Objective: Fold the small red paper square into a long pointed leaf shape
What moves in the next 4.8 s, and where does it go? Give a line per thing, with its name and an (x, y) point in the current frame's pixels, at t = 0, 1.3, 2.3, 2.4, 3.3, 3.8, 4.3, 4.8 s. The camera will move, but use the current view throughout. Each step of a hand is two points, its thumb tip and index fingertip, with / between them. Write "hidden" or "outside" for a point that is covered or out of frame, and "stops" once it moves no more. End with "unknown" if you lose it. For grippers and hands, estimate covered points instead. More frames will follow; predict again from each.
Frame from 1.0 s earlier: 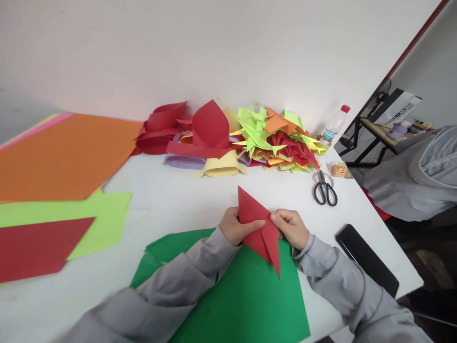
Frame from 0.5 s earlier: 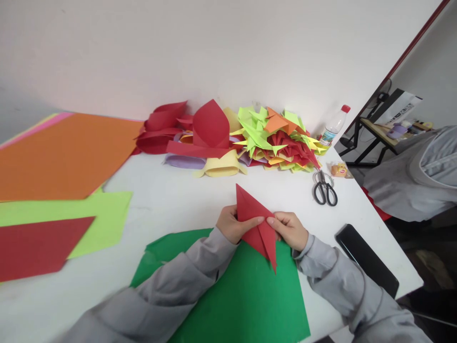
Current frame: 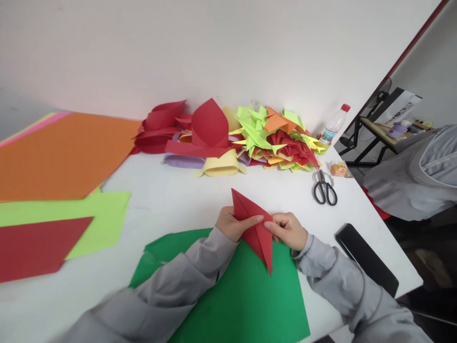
red folded paper diamond: (252, 229) (243, 211) (256, 198) (257, 197) (261, 198) (249, 201) (251, 203) (241, 194)
left hand: (263, 217)/(259, 216) (248, 198)/(240, 197) (265, 211)/(256, 224) (266, 214)/(259, 224) (267, 214)/(259, 226) (267, 216)/(261, 223) (269, 221)/(261, 230) (260, 212)/(254, 220)
right hand: (264, 224)/(275, 238) (270, 235)/(276, 234) (263, 224)/(268, 227) (264, 222)/(268, 227) (267, 223)/(271, 227) (266, 222)/(267, 219) (266, 222)/(267, 223) (277, 209)/(283, 213)

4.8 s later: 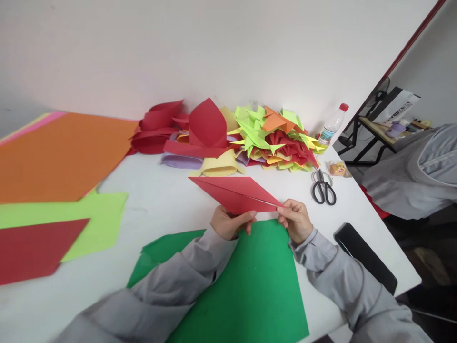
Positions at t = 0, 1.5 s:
red folded paper diamond: (239, 194) (251, 201)
left hand: (258, 212)/(252, 220) (266, 220)/(256, 223)
right hand: (276, 209)/(281, 213) (268, 218)/(274, 218)

